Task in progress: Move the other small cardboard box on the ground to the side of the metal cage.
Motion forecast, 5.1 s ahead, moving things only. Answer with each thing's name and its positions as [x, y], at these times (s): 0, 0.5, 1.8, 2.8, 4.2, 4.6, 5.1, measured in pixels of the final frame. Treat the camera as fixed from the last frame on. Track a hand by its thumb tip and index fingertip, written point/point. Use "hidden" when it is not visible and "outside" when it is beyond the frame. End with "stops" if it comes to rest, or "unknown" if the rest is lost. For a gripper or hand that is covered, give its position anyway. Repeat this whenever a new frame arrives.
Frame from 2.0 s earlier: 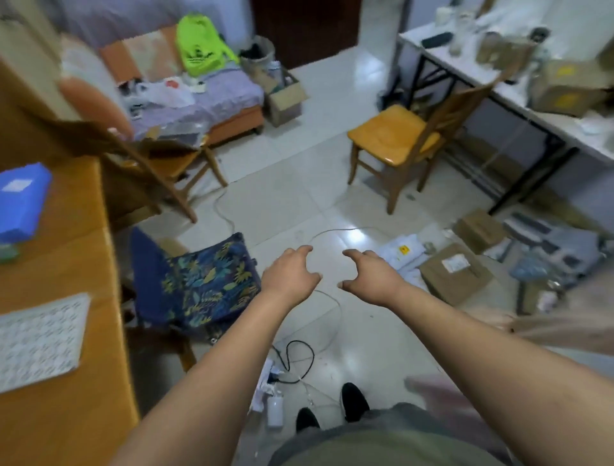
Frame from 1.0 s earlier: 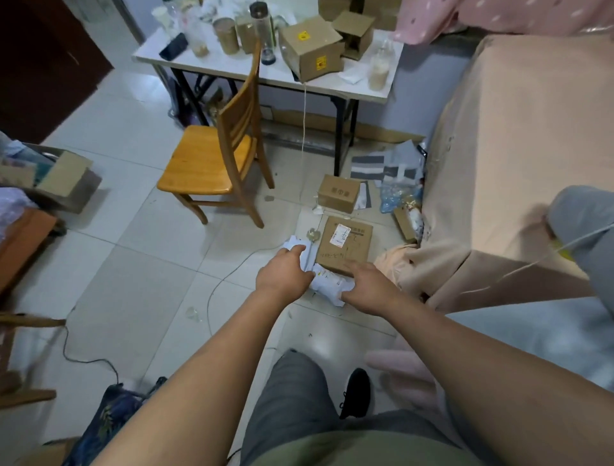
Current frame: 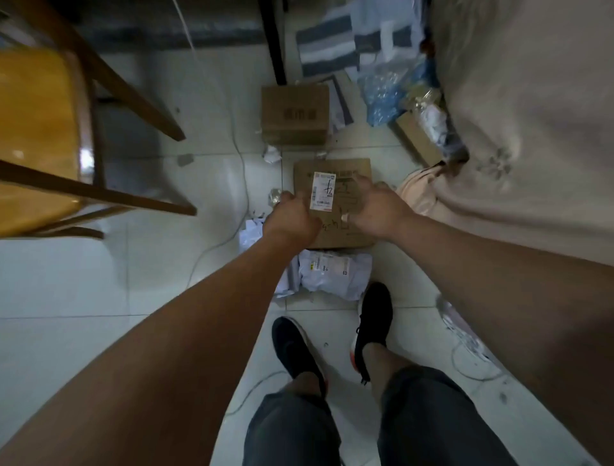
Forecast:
flat brown cardboard box with white label: [333, 202] [333, 202] [331, 207] [518, 455] outside outside outside
left hand: [317, 221]/[310, 196] [324, 214]/[312, 189] [318, 224]/[298, 175] outside/[463, 274] unknown
right hand: [344, 216]/[356, 174] [344, 220]/[358, 185] [343, 241]/[370, 182] outside outside unknown

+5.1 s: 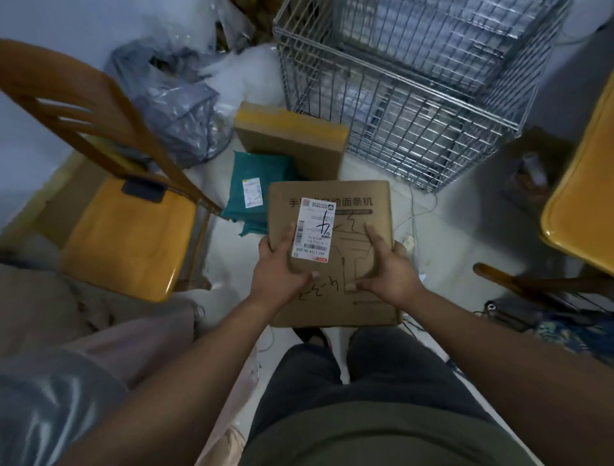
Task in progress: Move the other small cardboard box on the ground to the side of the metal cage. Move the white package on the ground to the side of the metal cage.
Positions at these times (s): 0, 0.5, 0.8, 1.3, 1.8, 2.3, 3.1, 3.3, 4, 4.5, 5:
flat brown cardboard box with white label: [333, 252] [332, 221] [330, 216] [323, 222] [320, 225] [319, 226] [319, 226] [319, 226] [319, 226] hidden hidden
left hand: [319, 273]/[290, 221] [320, 206]/[305, 162] [319, 198]/[309, 161] [312, 210]/[304, 182] [305, 213]/[306, 191] [315, 202]/[319, 181] [372, 80]/[391, 49] [420, 57]/[441, 34] outside outside outside
right hand: [349, 287]/[370, 222] [338, 216]/[366, 172] [334, 206]/[359, 173] [325, 215]/[346, 188] [325, 220]/[340, 194] [323, 208]/[335, 182] [377, 102]/[407, 73] [424, 81]/[454, 66] outside outside outside

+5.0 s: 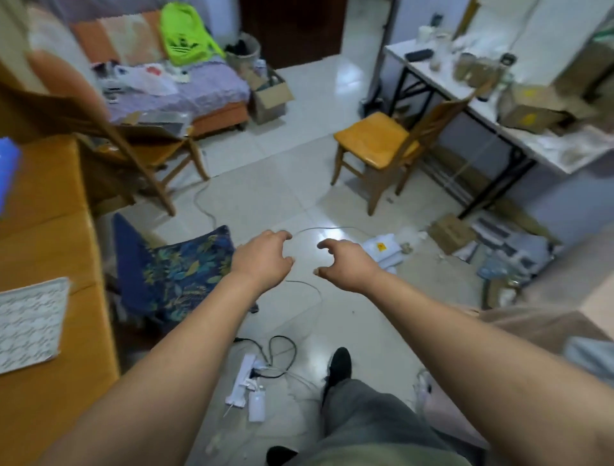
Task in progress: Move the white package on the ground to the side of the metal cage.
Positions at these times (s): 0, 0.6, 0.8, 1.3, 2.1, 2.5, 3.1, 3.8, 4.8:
crumpled white package with small yellow mark: hidden [395, 296] [395, 296] [395, 296] [395, 296] [395, 296] [393, 293] [417, 261] [473, 240]
left hand: [293, 254]/[289, 231] [407, 203]/[406, 190] [420, 194]/[422, 183] [430, 184]/[438, 178] [410, 240]/[422, 236] [388, 264]/[401, 260] [384, 268]/[400, 265] [411, 232]/[430, 229] [475, 193]/[505, 196]
right hand: [317, 271]/[322, 245] [422, 228]/[422, 215] [435, 219]/[438, 209] [448, 200]/[456, 194] [417, 255]/[433, 249] [389, 277]/[405, 271] [384, 290]/[402, 281] [411, 257]/[433, 248] [465, 217]/[506, 217]

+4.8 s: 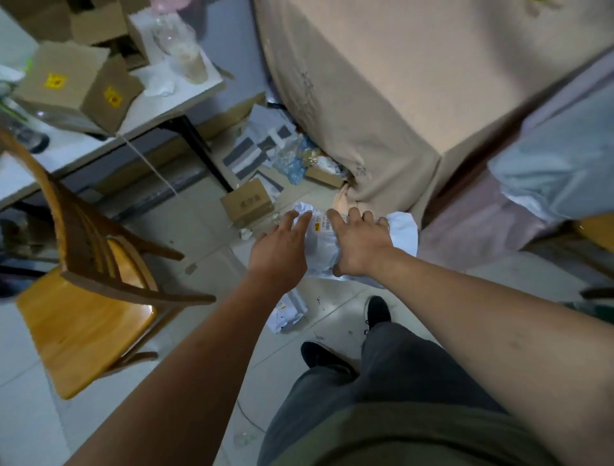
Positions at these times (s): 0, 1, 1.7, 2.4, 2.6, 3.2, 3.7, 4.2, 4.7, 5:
crumpled white package with small yellow mark: [341, 245] [606, 319] outside outside outside outside outside outside outside outside
left hand: [294, 251]/[306, 210] [558, 275]/[605, 258] outside outside outside outside outside outside outside outside
right hand: [334, 272]/[333, 212] [571, 328]/outside outside outside outside outside outside outside outside outside

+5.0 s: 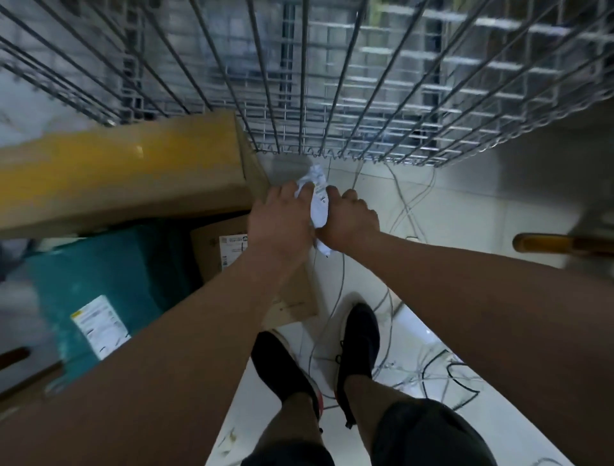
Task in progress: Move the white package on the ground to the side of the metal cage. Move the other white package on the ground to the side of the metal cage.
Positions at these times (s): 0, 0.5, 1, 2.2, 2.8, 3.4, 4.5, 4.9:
left hand: [303, 221]/[303, 189] [314, 259]/[315, 197] unknown
right hand: [319, 236]/[331, 197] [363, 259]/[371, 217] unknown

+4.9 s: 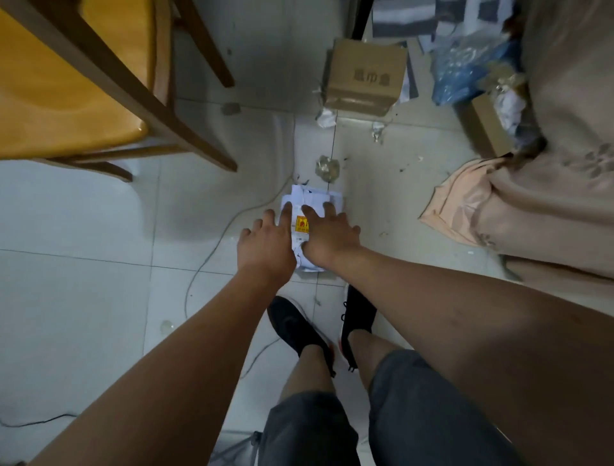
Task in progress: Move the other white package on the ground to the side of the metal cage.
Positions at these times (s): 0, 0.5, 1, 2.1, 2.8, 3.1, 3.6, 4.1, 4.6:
white package with yellow and red sticker: [310, 227] [307, 227] [313, 225] outside hidden outside outside outside outside
left hand: [285, 248]/[282, 200] [276, 252]/[275, 222] [277, 247]/[278, 214] unknown
right hand: [304, 247]/[305, 207] [281, 231]/[305, 201] [291, 239]/[302, 194] unknown

